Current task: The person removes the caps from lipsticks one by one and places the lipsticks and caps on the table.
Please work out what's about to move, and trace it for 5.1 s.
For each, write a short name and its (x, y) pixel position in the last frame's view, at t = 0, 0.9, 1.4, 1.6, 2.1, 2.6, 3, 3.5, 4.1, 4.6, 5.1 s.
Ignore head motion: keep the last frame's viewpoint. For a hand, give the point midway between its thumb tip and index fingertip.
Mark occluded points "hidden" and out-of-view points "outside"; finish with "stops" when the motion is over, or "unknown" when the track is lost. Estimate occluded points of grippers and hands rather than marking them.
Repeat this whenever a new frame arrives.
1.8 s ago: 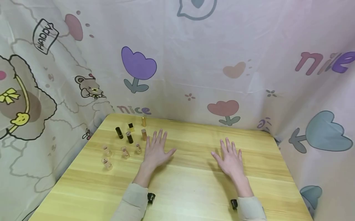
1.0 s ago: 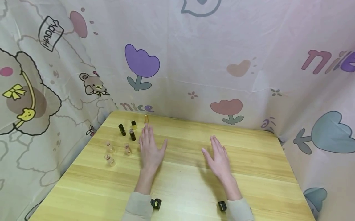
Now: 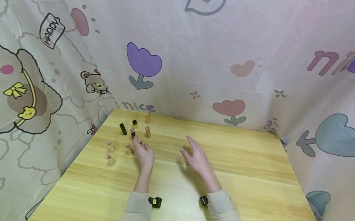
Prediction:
rose-gold lipstick: hidden (144, 145) (156, 145) (159, 144) (163, 142) (168, 143) (169, 144) (170, 144) (170, 144) (171, 144) (176, 145)
clear lipstick cap: (141, 143) (143, 141) (150, 140) (153, 141) (156, 141) (160, 140) (161, 141) (163, 141) (163, 141) (164, 140) (150, 137)
left hand: (136, 140) (141, 141) (146, 139) (148, 138) (152, 138) (155, 138) (156, 139) (158, 139) (158, 139) (158, 139) (148, 135)
right hand: (180, 143) (166, 141) (160, 141) (158, 141) (158, 142) (160, 144) (162, 145) (163, 145) (164, 145) (165, 145) (174, 147)

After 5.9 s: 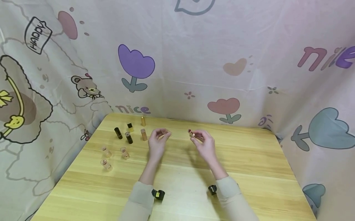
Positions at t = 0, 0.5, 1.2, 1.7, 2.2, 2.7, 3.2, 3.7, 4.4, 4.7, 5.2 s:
rose-gold lipstick: (192, 134) (200, 125) (202, 120) (201, 122) stops
clear lipstick cap: (167, 134) (178, 123) (188, 119) (189, 122) (189, 125) stops
left hand: (163, 132) (176, 122) (185, 118) (186, 120) (186, 124) (186, 123) (177, 119) (150, 118) (140, 129) (139, 131) (139, 132)
right hand: (188, 137) (196, 127) (199, 123) (198, 124) (198, 126) (198, 126) (198, 126) (198, 127) (199, 124) (199, 122) (191, 121)

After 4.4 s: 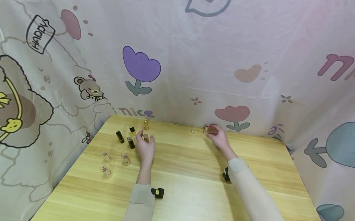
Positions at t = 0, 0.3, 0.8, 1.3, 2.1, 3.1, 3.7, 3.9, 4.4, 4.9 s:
peach-pink lipstick: (147, 141) (147, 141) (147, 140) (152, 141) (170, 140) (177, 141) (178, 141) (179, 141) (182, 143) (190, 139)
peach-pink lipstick cap: (146, 137) (146, 137) (145, 136) (147, 136) (164, 136) (170, 137) (171, 137) (171, 137) (162, 133) (168, 134)
left hand: (143, 134) (142, 135) (142, 137) (143, 136) (160, 134) (168, 135) (168, 135) (168, 135) (157, 132) (165, 134)
right hand: (205, 130) (205, 129) (196, 128) (184, 130) (173, 137) (174, 143) (174, 143) (175, 143) (179, 146) (187, 141)

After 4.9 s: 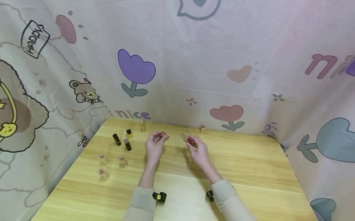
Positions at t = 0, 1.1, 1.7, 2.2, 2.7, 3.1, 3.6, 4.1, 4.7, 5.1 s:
peach-pink lipstick: (186, 139) (201, 133) (203, 134) (202, 137) stops
peach-pink lipstick cap: (164, 135) (187, 133) (189, 135) stops
left hand: (161, 135) (185, 134) (187, 137) (188, 138) (187, 139) (183, 139) (165, 129) (142, 122) (138, 125) (137, 126)
right hand: (184, 141) (199, 136) (200, 138) (199, 140) stops

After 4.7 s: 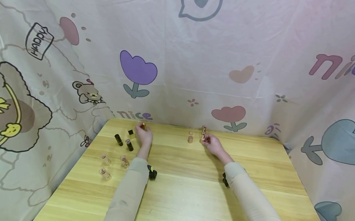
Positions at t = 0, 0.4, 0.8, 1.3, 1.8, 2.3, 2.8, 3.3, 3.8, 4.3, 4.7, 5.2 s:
gold lipstick: (145, 129) (145, 129) (144, 130) (148, 130) (159, 131) (168, 134) (174, 134) (177, 137) (178, 137) (180, 137) (190, 136) (202, 137)
gold lipstick cap: (144, 125) (144, 126) (143, 127) (145, 128) (153, 129) (161, 131) (167, 132) (170, 133) (171, 134) (173, 134) (159, 129) (173, 133)
left hand: (140, 126) (139, 126) (139, 127) (142, 127) (150, 129) (159, 131) (164, 132) (168, 133) (169, 134) (168, 133) (157, 129) (170, 134)
right hand: (200, 142) (200, 142) (201, 135) (194, 130) (184, 129) (175, 133) (170, 137) (171, 137) (173, 138) (176, 138) (187, 139) (198, 138)

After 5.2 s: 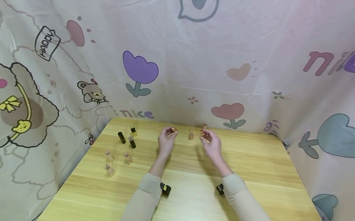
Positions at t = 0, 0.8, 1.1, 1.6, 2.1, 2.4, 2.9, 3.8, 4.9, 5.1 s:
gold lipstick: (202, 134) (207, 141) (205, 142) stops
gold lipstick cap: (174, 130) (186, 137) (187, 139) (189, 141) (189, 142) stops
left hand: (171, 131) (185, 139) (186, 142) (186, 143) (187, 144) (187, 144) (185, 144) (138, 135) (127, 140) (127, 140)
right hand: (198, 135) (202, 144) (201, 145) stops

